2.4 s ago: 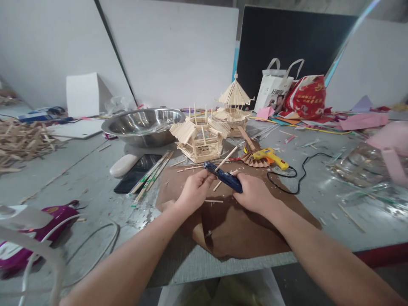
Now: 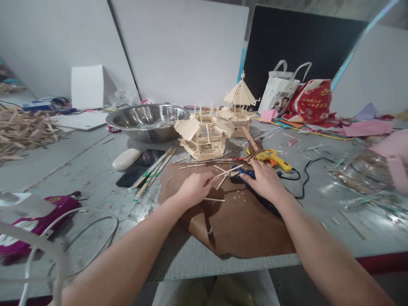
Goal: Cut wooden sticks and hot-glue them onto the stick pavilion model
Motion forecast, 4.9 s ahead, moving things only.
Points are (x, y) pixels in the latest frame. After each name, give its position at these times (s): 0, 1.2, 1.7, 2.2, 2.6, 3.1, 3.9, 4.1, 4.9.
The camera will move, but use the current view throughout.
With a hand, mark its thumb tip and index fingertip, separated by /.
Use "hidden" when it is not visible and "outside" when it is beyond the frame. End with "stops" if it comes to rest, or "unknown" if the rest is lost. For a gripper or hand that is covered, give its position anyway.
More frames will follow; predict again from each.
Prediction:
short wooden stick: (221, 182) (222, 183) (217, 189) (216, 197) stops
short wooden stick: hidden hidden (208, 183) (207, 191) (209, 169) (208, 167) (212, 166) (217, 169) (224, 176)
thin wooden stick: (229, 171) (232, 175) (229, 176) (227, 181) (226, 178) (217, 188) (222, 192) (225, 191) (226, 180)
left hand: (217, 179)/(211, 188) (217, 183)/(210, 183) (207, 188)/(201, 190) (208, 193)/(210, 199) (209, 173)/(213, 175) (210, 171)/(211, 177) (215, 172)/(213, 174) (219, 176)/(215, 178) (227, 179)/(230, 179)
right hand: (242, 175)/(250, 160) (236, 178)/(232, 173) (235, 177)/(233, 176) (231, 184)/(228, 185) (231, 183)/(225, 181) (224, 191)/(220, 192) (232, 197)/(229, 199) (234, 196)/(233, 199) (223, 186)/(222, 189)

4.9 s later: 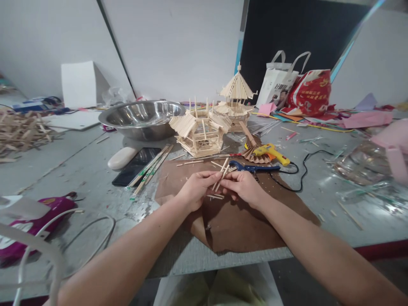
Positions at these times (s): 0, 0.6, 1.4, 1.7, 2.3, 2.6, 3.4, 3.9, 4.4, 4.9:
blue-handled cutter: (249, 170) (249, 170) (249, 170) (249, 170) (249, 170) (249, 170) (245, 173) (240, 162) (239, 167) (233, 174)
short wooden stick: (221, 173) (221, 176) (221, 185) (223, 186) (218, 176) (218, 175) (205, 166) (209, 169) (213, 179) (214, 184)
thin wooden stick: (222, 177) (224, 175) (225, 178) (226, 179) (218, 170) (218, 170) (207, 161) (211, 164) (215, 173) (218, 178)
left hand: (224, 176)/(227, 175) (227, 178)/(229, 177) (229, 181)/(228, 183) (233, 185)/(232, 189) (224, 174)/(225, 176) (224, 174)/(225, 177) (211, 167)/(211, 172) (214, 170)/(214, 179) (217, 180)/(218, 186) (219, 184)/(219, 191)
right hand: (220, 182)/(219, 186) (219, 182)/(219, 188) (227, 173)/(226, 176) (227, 173)/(227, 177) (219, 195)/(220, 163) (220, 195)/(222, 162) (257, 184)/(254, 170) (248, 173)/(244, 160) (250, 179)/(237, 162) (244, 183)/(233, 170)

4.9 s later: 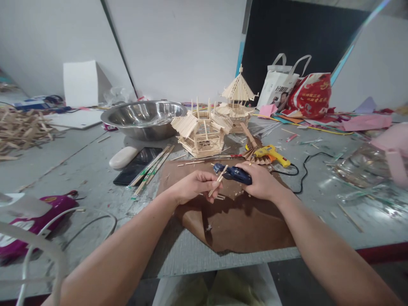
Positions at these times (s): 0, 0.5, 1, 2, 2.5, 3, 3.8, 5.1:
short wooden stick: (215, 184) (216, 187) (215, 185) (211, 171) (212, 173) (210, 171) stops
thin wooden stick: (219, 178) (220, 180) (219, 178) (214, 169) stops
left hand: (220, 185)/(221, 191) (221, 185)/(221, 193) (220, 183)/(223, 189) (220, 171)/(225, 175) (217, 174)/(218, 168) (215, 172)/(218, 172) (216, 174)/(217, 178) (221, 173)/(225, 170)
right hand: (245, 184)/(234, 171) (243, 185)/(234, 174) (241, 184)/(236, 176) (238, 180)/(234, 169) stops

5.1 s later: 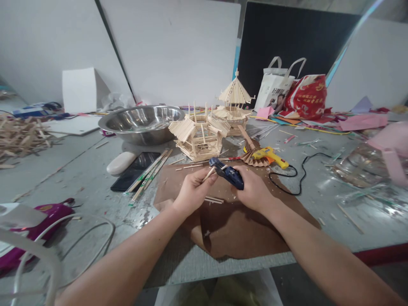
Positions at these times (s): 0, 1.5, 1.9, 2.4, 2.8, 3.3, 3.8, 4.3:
left hand: (218, 177)/(223, 174) (217, 175)/(218, 180) (219, 176)/(216, 188) (216, 178)/(218, 179) (212, 180)/(214, 180) (216, 179)/(219, 180) (218, 178)/(223, 183) (216, 178)/(220, 183)

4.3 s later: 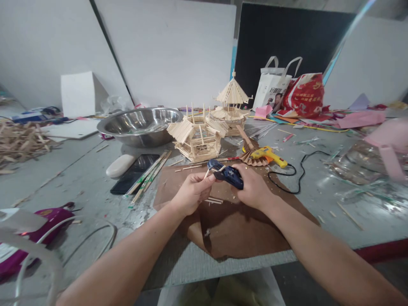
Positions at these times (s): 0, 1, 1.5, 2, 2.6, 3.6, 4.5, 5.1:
blue-handled cutter: (228, 174) (228, 175) (226, 175) (227, 181) (228, 187) (226, 181) (233, 175) (238, 175)
thin wooden stick: (212, 171) (210, 171) (206, 171) hidden hidden (194, 169) (202, 171) (215, 176)
left hand: (215, 179)/(219, 184) (216, 177)/(218, 183) (214, 174)/(217, 181) (212, 174)/(212, 179) (215, 179)/(213, 183) (208, 170)/(208, 177) (210, 175)/(213, 179) (214, 182)/(210, 189)
right hand: (234, 186)/(229, 171) (236, 187)/(230, 172) (233, 184)/(232, 178) (216, 176)/(233, 191) (216, 172)/(231, 192) (229, 191)/(226, 192) (223, 173)/(223, 163) (221, 177)/(225, 182)

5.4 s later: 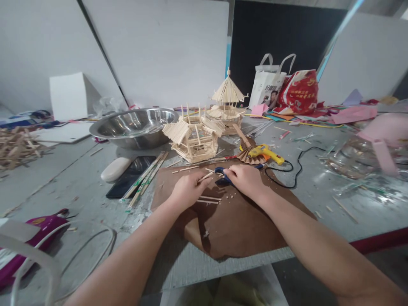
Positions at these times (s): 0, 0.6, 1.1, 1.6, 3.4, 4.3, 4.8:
short wooden stick: (205, 177) (194, 184) (185, 190) (185, 190) hidden hidden hidden
thin wooden stick: (208, 178) (207, 193) (198, 196) stops
long wooden stick: hidden hidden hidden hidden (184, 168) (199, 168) (204, 173)
left hand: (211, 180)/(210, 184) (209, 192)/(210, 193) (159, 175)/(160, 175) (171, 169)/(165, 171) (210, 164)/(211, 164) (203, 169)/(204, 172) (201, 176)/(200, 179)
right hand: (226, 170)/(230, 176) (218, 189)/(217, 187) (216, 194)/(215, 191) (207, 212)/(201, 198) (205, 219)/(199, 199) (217, 182)/(213, 181) (210, 192)/(212, 193)

